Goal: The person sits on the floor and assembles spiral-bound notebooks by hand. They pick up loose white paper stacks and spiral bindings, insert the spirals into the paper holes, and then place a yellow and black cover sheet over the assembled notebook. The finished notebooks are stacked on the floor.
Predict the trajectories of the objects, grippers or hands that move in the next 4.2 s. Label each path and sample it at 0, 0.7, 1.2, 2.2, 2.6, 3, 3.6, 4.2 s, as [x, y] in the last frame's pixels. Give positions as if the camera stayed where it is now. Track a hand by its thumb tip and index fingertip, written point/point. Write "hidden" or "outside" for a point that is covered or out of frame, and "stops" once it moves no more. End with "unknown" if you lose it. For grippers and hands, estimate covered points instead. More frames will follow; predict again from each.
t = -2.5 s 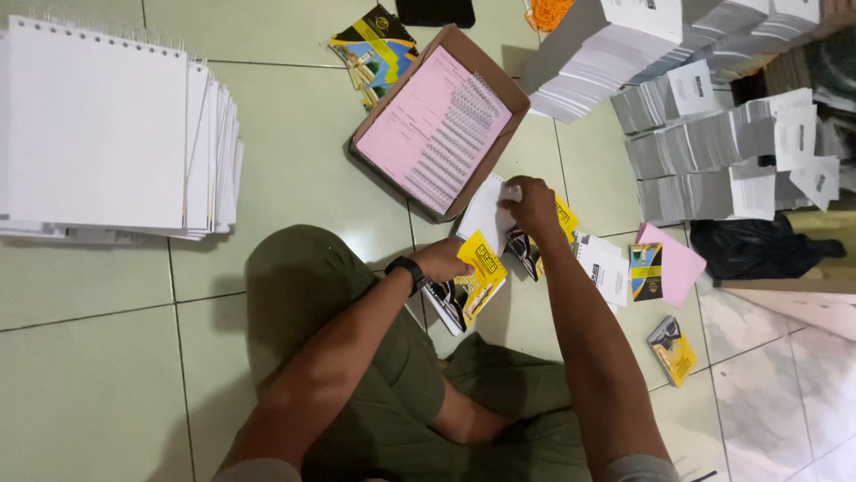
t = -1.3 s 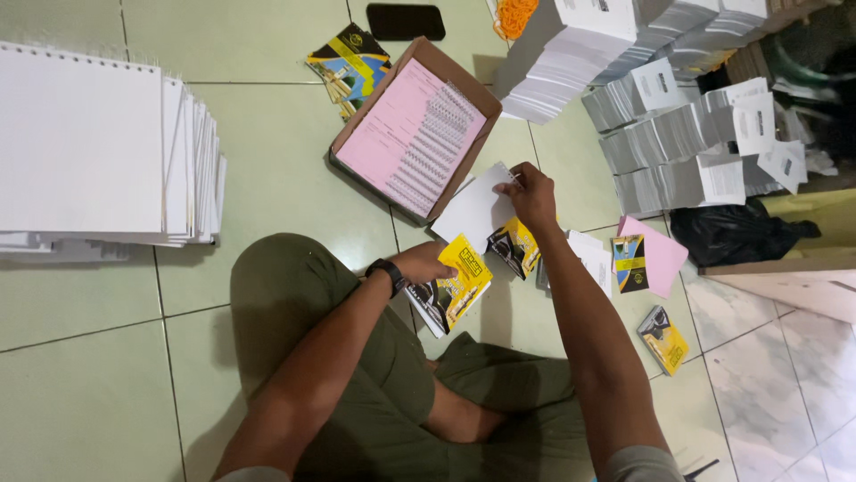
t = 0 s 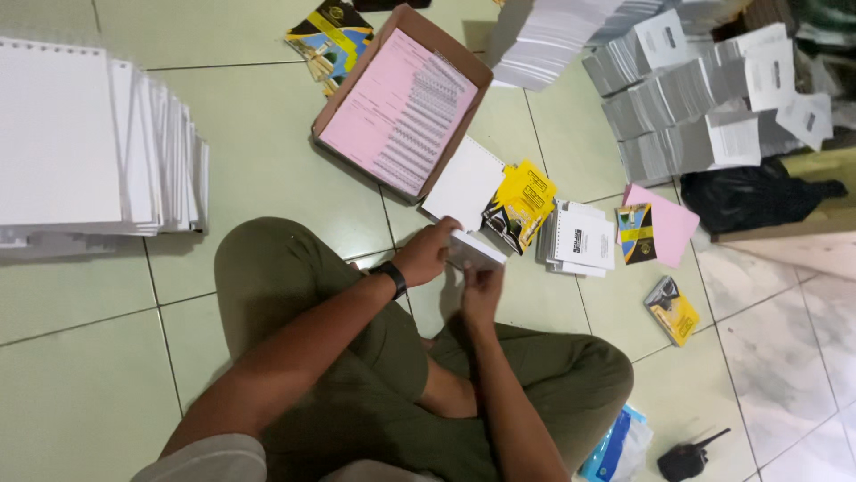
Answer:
small punched notebook with yellow cover and white back: [475, 249] [472, 233] [357, 96] [367, 76] stops
white spiral binding coil: hidden hidden hidden hidden [476, 36] [480, 46] [473, 62] [494, 65]
white spiral binding coil: hidden hidden hidden hidden [450, 2] [458, 18] [444, 30] [471, 35]
white spiral binding coil: hidden hidden hidden hidden hidden [487, 47] [484, 61] [504, 68]
left hand: [442, 245]/[460, 227] [456, 238]/[454, 207] [353, 99]/[325, 81] [364, 79]/[348, 70] stops
right hand: [468, 264]/[485, 247] [466, 253]/[482, 239] [469, 89]/[459, 71] [438, 75]/[449, 62] [480, 40]/[487, 16] [481, 49]/[488, 27] [462, 66]/[466, 49] [481, 74]/[487, 56]

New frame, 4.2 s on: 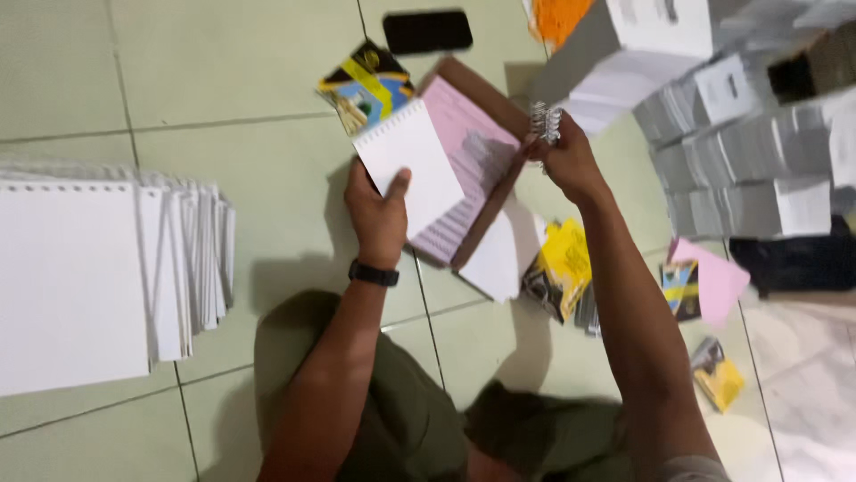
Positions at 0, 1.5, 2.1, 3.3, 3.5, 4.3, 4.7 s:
small punched notebook with yellow cover and white back: [409, 166] [410, 211] [413, 210] [418, 215] [427, 219] [516, 442] [521, 467]
white spiral binding coil: [543, 126] [467, 324] [471, 326] [561, 352] [557, 347] [580, 419] [560, 417]
white spiral binding coil: [538, 131] [506, 390] stops
white spiral binding coil: [551, 125] [447, 298] stops
left hand: [407, 169]/[385, 154] [407, 211]/[380, 187] [409, 209]/[375, 184] [417, 212]/[382, 186] [427, 219]/[402, 193] [521, 437]/[517, 407] [534, 458]/[533, 435]
right hand: [530, 139]/[537, 119] [504, 365]/[532, 346] [488, 330]/[484, 321] [500, 359]/[505, 341] [541, 353]/[567, 343] [580, 419]/[587, 395] [562, 420]/[561, 401]

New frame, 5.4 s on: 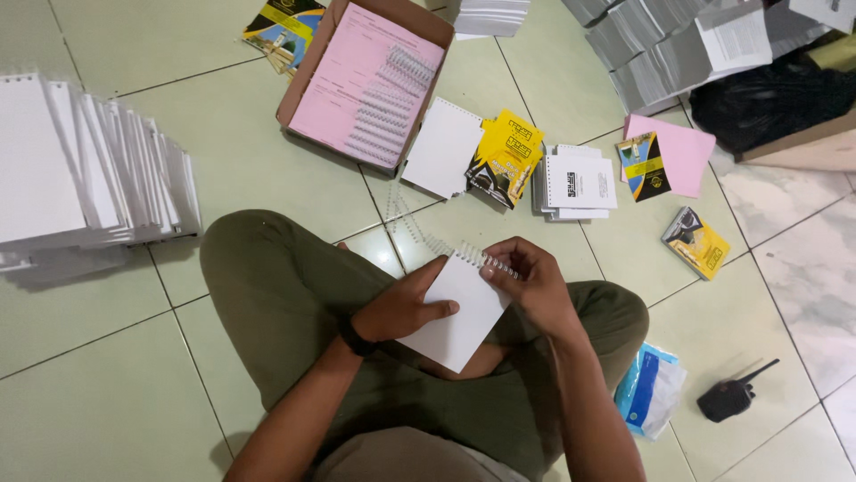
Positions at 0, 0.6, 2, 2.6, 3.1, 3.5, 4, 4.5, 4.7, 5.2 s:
small punched notebook with yellow cover and white back: [455, 311] [461, 313] [459, 319] [463, 332] [463, 329] [465, 333] [466, 334] [463, 333] [462, 327] [454, 326]
white spiral binding coil: [487, 262] [494, 273] [488, 276] [499, 296] [495, 283] [495, 284] [496, 285] [489, 285] stops
left hand: [470, 302]/[455, 253] [476, 306]/[472, 259] [470, 306]/[474, 267] [471, 324]/[485, 289] [472, 323]/[482, 288] [467, 326]/[479, 291] [475, 327]/[480, 284] [467, 321]/[478, 281] [458, 317]/[469, 283] [449, 315]/[458, 292]
right hand: [480, 272]/[486, 255] [490, 291]/[500, 284] [505, 294]/[506, 299] [484, 287]/[487, 284] [483, 281]/[486, 275] [485, 286]/[490, 289] [486, 292]/[497, 290] [493, 300]/[502, 294] [489, 297]/[501, 286] [498, 309]/[512, 304]

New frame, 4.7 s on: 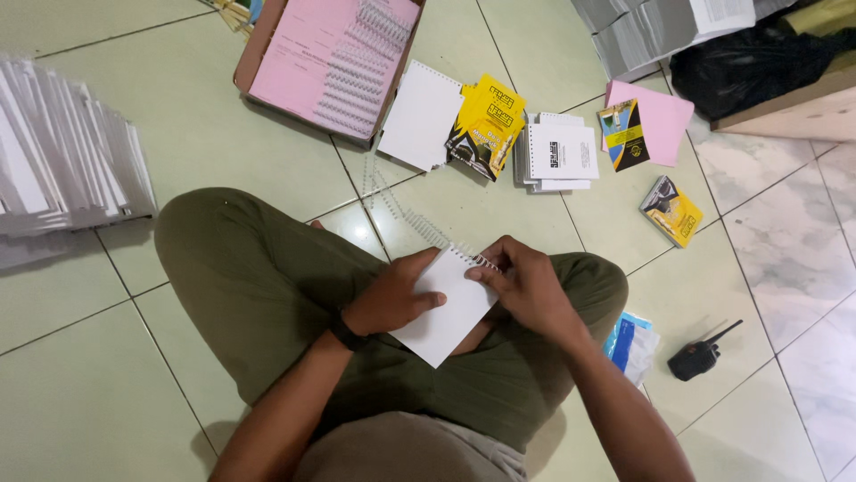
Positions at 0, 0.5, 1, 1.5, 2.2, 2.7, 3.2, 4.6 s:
left hand: [440, 296]/[450, 260] [431, 294]/[440, 270] [432, 301]/[439, 272] [443, 310]/[444, 262] [445, 317]/[448, 272] [444, 316]/[446, 269] [437, 316]/[442, 271] [437, 313]/[446, 271]
right hand: [472, 274]/[484, 263] [481, 286]/[496, 280] [477, 293]/[487, 273] [473, 300]/[484, 291] [466, 283]/[461, 281] [458, 292]/[465, 279] [473, 298]/[472, 294] [466, 289]/[477, 281]

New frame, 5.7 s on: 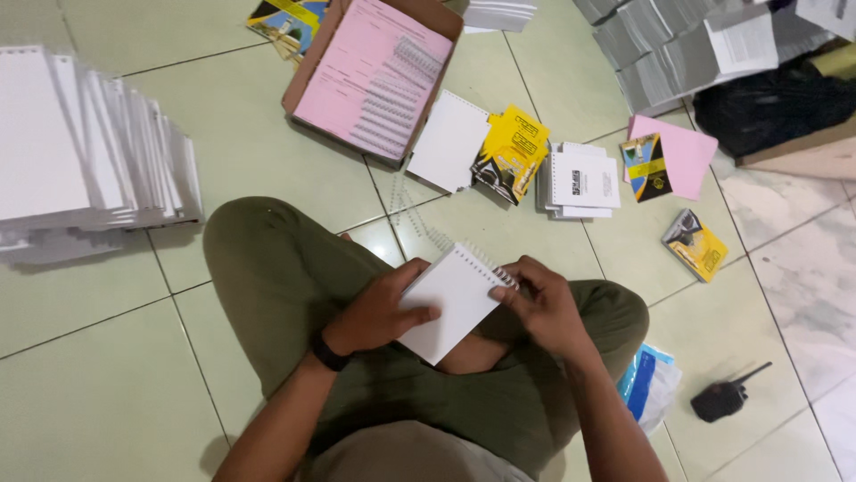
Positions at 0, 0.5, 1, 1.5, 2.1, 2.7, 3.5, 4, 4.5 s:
small punched notebook with yellow cover and white back: [451, 303] [214, 196] outside hidden hidden hidden hidden hidden hidden
white spiral binding coil: [488, 264] [184, 117] hidden hidden hidden hidden hidden hidden hidden
stack of punched white pages with black logo: [584, 181] [584, 181] [584, 181] [584, 181] [580, 193] [516, 218] [498, 221] [436, 164] [437, 178]
left hand: [436, 308]/[441, 277] [186, 226]/[143, 190] outside [403, 203]/[410, 190] [399, 210]/[403, 203] [506, 220]/[494, 197] [489, 217]/[477, 205] [434, 167]/[420, 135] [433, 173]/[424, 158]

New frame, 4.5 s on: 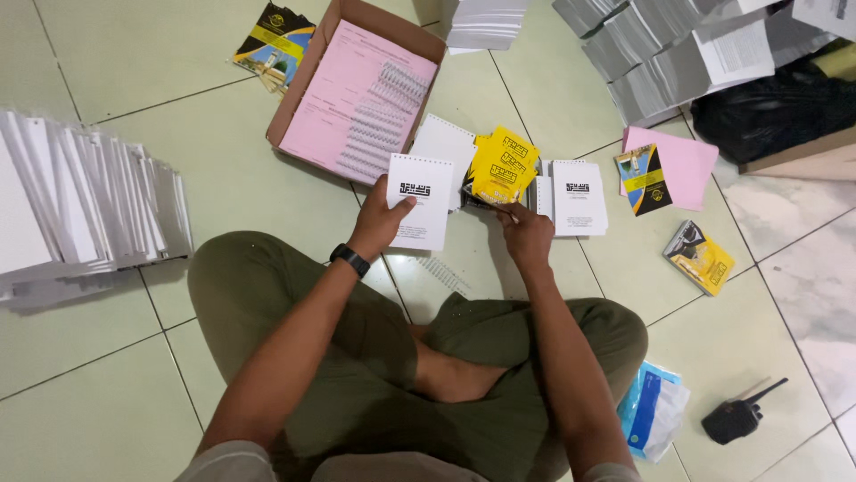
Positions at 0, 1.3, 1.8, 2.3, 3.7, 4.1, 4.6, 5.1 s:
white spiral binding coil: [444, 274] [444, 274] [444, 274] hidden hidden hidden [480, 245] [462, 269]
stack of punched white pages with black logo: [419, 202] [333, 177] [336, 185] [384, 205] [496, 247] [463, 230] [376, 183] [374, 188]
yellow and black cover sheet: [503, 170] [355, 169] [359, 175] [395, 193] hidden hidden hidden hidden
white back cover sheet: [445, 151] [445, 151] [437, 164] [429, 177] hidden hidden hidden hidden
left hand: [413, 198]/[405, 183] [342, 162]/[324, 152] [349, 169]/[333, 158] [393, 181]/[387, 168] [470, 248]/[467, 231] [443, 219]/[425, 186] [362, 183]/[340, 160] [361, 189]/[340, 165]
right hand: [496, 211]/[500, 209] [429, 203]/[430, 205] [422, 213]/[430, 207] [454, 199]/[446, 195] [497, 259]/[497, 255] [469, 257]/[473, 242] [478, 258]/[487, 237] [487, 277]/[492, 250]

